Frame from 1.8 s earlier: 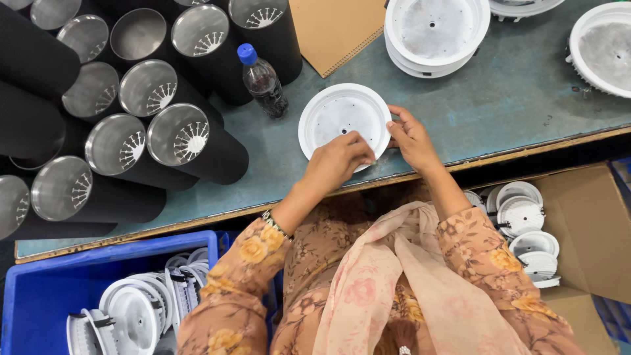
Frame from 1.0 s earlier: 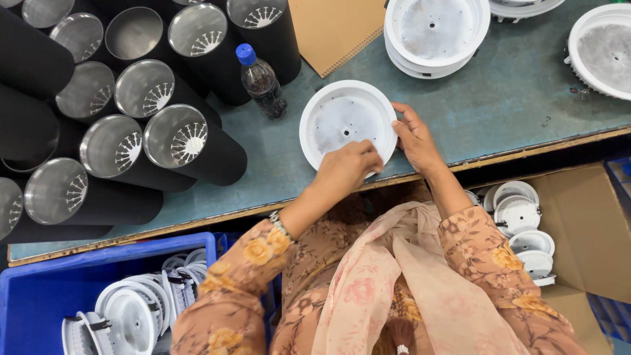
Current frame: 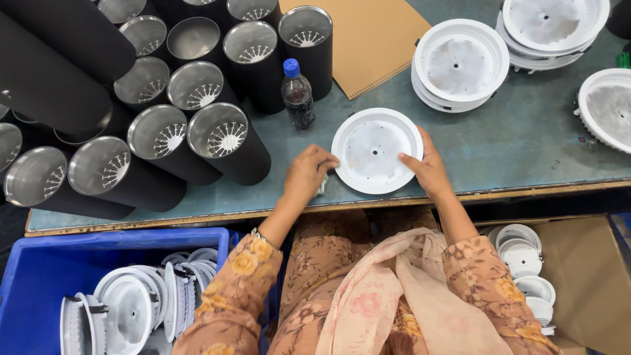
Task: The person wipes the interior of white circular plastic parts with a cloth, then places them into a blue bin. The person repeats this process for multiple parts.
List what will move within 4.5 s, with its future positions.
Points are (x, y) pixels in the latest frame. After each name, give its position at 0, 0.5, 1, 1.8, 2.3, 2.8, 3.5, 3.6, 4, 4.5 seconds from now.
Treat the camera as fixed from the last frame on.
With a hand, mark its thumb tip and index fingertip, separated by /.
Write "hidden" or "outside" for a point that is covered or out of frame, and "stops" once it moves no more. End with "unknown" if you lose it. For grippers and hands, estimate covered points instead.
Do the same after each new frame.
white round plastic part: (377, 151) (381, 158) (377, 158) (372, 162) (377, 162) (375, 161) (378, 167) (378, 166) (382, 164) (386, 172)
pale green cloth: (322, 183) (372, 114) (332, 205) (323, 188) (402, 199) (370, 194) (330, 188) (305, 190) (319, 189) (323, 210)
left hand: (334, 164)/(335, 162) (378, 119)/(378, 117) (342, 184)/(343, 181) (333, 168)/(334, 164) (400, 198)/(403, 194) (387, 202)/(389, 198) (329, 196)/(336, 193) (315, 181)/(315, 177) (318, 170)/(320, 170) (339, 191)/(333, 185)
right hand: (400, 155)/(409, 126) (409, 159)/(410, 128) (407, 155)/(411, 134) (414, 140)/(410, 141) (410, 147)/(407, 137) (408, 146)/(405, 138) (410, 147)/(404, 137) (416, 145)/(406, 135) (435, 152)/(423, 140) (463, 156)/(428, 142)

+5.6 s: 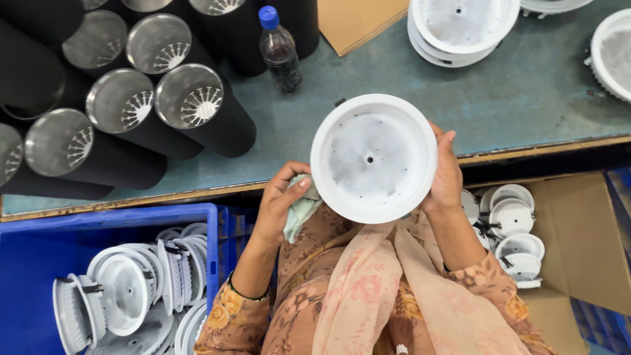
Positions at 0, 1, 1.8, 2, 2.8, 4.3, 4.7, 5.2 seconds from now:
white round plastic part: (373, 158) (369, 166) (365, 172) (353, 175) (140, 271) hidden hidden hidden
pale green cloth: (300, 208) (298, 212) (291, 209) (284, 203) (101, 354) (178, 274) (406, 169) (366, 134)
left hand: (307, 179)/(313, 174) (306, 180)/(309, 179) (304, 187)/(304, 186) (307, 191)/(301, 183) (97, 311)/(95, 293) (164, 268)/(179, 256) (416, 158)/(418, 151) (367, 113)/(372, 108)
right hand: (454, 132)/(414, 119) (471, 153)/(415, 131) (394, 194)/(408, 140) (387, 190)/(395, 146) (336, 203)/(322, 172) (368, 208)/(365, 205) (426, 210)/(423, 206) (477, 133)/(468, 141)

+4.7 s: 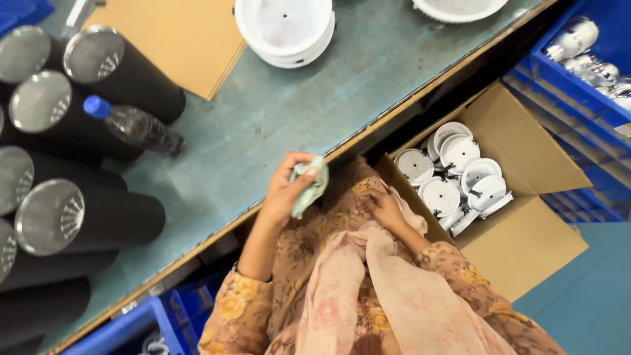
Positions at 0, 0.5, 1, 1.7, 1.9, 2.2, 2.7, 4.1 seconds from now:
white round plastic part: (285, 15) (285, 15) (306, 23) (295, 148) (292, 161) (280, 163) (281, 140) (278, 145)
pale green cloth: (310, 184) (264, 167) (276, 171) (245, 195) (237, 205) (250, 207) (236, 140) (276, 181)
left hand: (313, 171)/(313, 163) (254, 149)/(257, 142) (268, 153)/(270, 146) (226, 187)/(232, 174) (234, 207)/(234, 198) (250, 206)/(249, 198) (236, 138)/(235, 134) (280, 191)/(285, 184)
right hand: (363, 199)/(360, 196) (356, 122)/(355, 130) (331, 35)/(350, 34) (329, 123)/(329, 101) (317, 140)/(305, 117) (307, 140)/(294, 119) (310, 125)/(299, 101) (302, 113)/(298, 104)

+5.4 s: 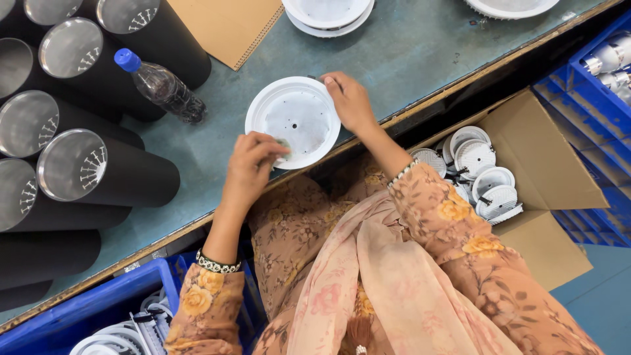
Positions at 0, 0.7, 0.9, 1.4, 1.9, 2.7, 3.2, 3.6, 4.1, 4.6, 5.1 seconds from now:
white round plastic part: (293, 122) (305, 118) stops
pale green cloth: (280, 151) (246, 149) (247, 153) (253, 148) (257, 154) (252, 151) (259, 155) (263, 159) (262, 157) (256, 150) (253, 149)
left hand: (275, 155)/(284, 150) (239, 135)/(237, 131) (241, 138)/(241, 136) (249, 133)/(248, 132) (251, 133)/(250, 129) (248, 141)/(243, 132) (257, 144)/(253, 136) (266, 149)/(261, 143) (263, 144)/(260, 138) (252, 137)/(250, 130) (250, 134)/(249, 127)
right hand: (325, 74)/(320, 73) (348, 167)/(346, 158) (338, 148)/(337, 140) (339, 158)/(340, 151) (332, 196)/(337, 201) (314, 182)/(306, 174) (345, 173)/(349, 155) (328, 147)/(331, 132) (320, 186)/(321, 181) (335, 188)/(332, 189) (372, 123)/(369, 106)

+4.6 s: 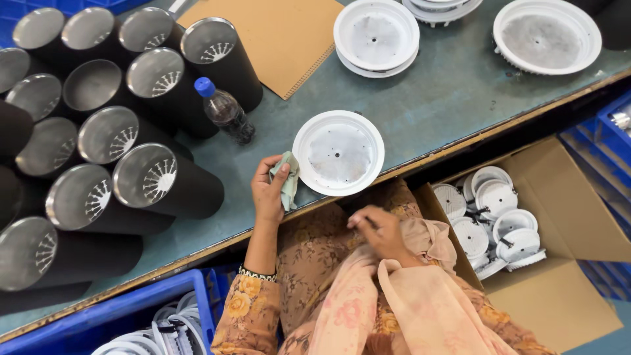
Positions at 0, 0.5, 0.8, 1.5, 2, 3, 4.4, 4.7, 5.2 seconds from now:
white round plastic part: (338, 153) (338, 153) (328, 154) (316, 152) (319, 160) (315, 153) (320, 153) (322, 155) (323, 159)
pale green cloth: (288, 177) (286, 177) (284, 158) (330, 113) (282, 154) (367, 155) (316, 186) (359, 168) (359, 136)
left hand: (286, 165)/(284, 159) (285, 163)/(284, 157) (283, 143)/(284, 135) (323, 113)/(331, 110) (279, 135)/(279, 132) (358, 157)/(363, 156) (309, 190)/(317, 189) (352, 177)/(359, 170) (356, 142)/(362, 140)
right hand: (358, 219)/(355, 220) (398, 161)/(395, 146) (355, 166)/(359, 145) (349, 157)/(349, 133) (350, 146)/(344, 135) (377, 116)/(352, 128) (356, 139)/(349, 127) (389, 125)/(361, 137) (395, 126)/(359, 141)

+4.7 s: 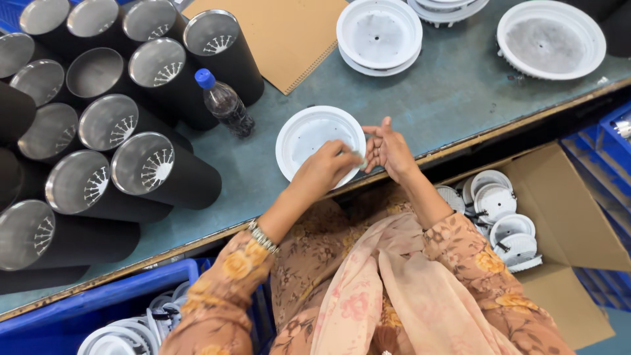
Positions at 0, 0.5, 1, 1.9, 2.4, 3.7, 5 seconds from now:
pale green cloth: (357, 161) (358, 128) (366, 165) (359, 148) (343, 113) (317, 183) (303, 103)
left hand: (350, 169)/(357, 163) (355, 135)/(361, 133) (359, 170)/(363, 164) (354, 154)/(355, 149) (338, 121)/(344, 113) (311, 183)/(322, 189) (321, 105)/(326, 104)
right hand: (388, 119)/(359, 130) (394, 120)/(358, 135) (395, 120)/(357, 129) (392, 125)/(381, 108) (357, 144)/(368, 118) (357, 142)/(359, 123) (359, 145)/(363, 126)

